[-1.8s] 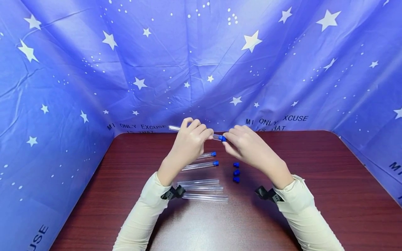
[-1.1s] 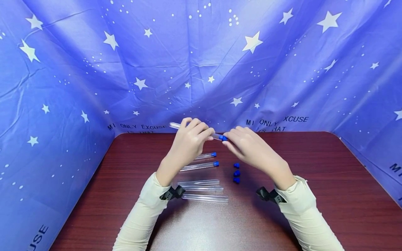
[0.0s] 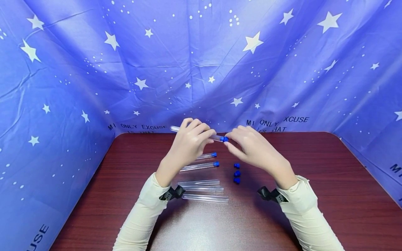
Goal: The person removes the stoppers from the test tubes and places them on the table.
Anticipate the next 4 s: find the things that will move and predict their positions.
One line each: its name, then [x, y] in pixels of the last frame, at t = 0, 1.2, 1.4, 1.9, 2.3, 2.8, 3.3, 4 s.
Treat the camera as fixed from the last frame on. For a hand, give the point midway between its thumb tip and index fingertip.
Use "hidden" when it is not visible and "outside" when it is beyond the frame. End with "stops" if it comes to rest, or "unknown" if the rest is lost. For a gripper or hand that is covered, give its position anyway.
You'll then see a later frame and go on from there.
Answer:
clear test tube: [197, 133] [197, 137] [197, 137] [195, 137] [196, 137] [197, 144] [197, 155] [198, 166]
blue stopper: [224, 139] [224, 140] [225, 140] [227, 138] [227, 134] [231, 133] [231, 150] [232, 176]
left hand: [220, 136] [220, 138] [219, 137] [218, 137] [219, 136] [219, 145] [218, 157] [216, 169]
right hand: [232, 142] [233, 142] [234, 142] [235, 139] [235, 136] [240, 136] [242, 155] [242, 179]

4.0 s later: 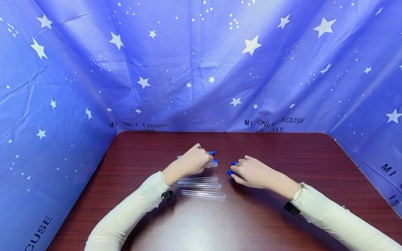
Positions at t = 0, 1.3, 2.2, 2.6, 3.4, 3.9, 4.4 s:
clear test tube: [197, 163] [198, 170] stops
blue stopper: [230, 173] [234, 181] stops
right hand: [240, 176] [243, 183] [243, 183] [243, 183] [243, 181] [241, 180] [237, 173]

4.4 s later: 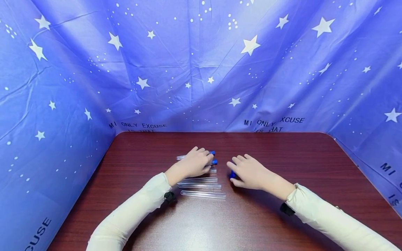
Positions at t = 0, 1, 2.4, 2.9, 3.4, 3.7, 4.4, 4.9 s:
clear test tube: [196, 165] [196, 165] [196, 162] [197, 150] [198, 137] [198, 135] stops
blue stopper: [215, 162] [215, 162] [214, 160] [217, 148] [221, 137] stops
left hand: [216, 164] [206, 164] [207, 161] [208, 151] [212, 139] [216, 135] stops
right hand: [236, 173] [223, 162] [223, 161] [225, 149] [228, 138] [230, 136] [232, 139] [230, 140]

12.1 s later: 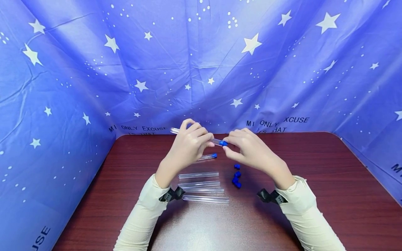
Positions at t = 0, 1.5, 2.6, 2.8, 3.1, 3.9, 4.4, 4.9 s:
clear test tube: [197, 137] [196, 137] [197, 139] [196, 138] [195, 136] [195, 137] [196, 152] [196, 160]
blue stopper: [224, 143] [224, 142] [226, 141] [226, 140] [226, 137] [228, 135] [228, 159] [232, 179]
left hand: [218, 140] [219, 140] [219, 139] [218, 138] [219, 136] [215, 136] [213, 151] [212, 160]
right hand: [231, 147] [232, 143] [235, 142] [234, 140] [232, 138] [235, 137] [238, 162] [241, 181]

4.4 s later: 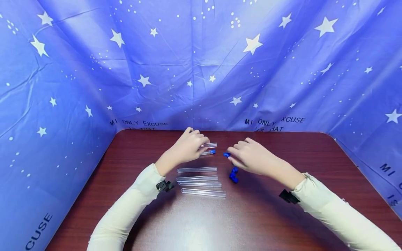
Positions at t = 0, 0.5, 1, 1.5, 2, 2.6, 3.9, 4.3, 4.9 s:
clear test tube: [196, 147] [195, 155] [194, 160] [193, 162] stops
blue stopper: [227, 155] [230, 174] [233, 185] stops
blue stopper: [232, 176] [232, 176] [232, 176] [232, 176] [232, 176] [231, 175] [223, 172] stops
left hand: [212, 147] [211, 156] [210, 160] [208, 163] [208, 165] [209, 165] [213, 163] [214, 162] [211, 155]
right hand: [236, 157] [239, 176] [242, 187] [244, 186] [244, 186] [244, 186] [242, 183] [241, 182] [238, 170]

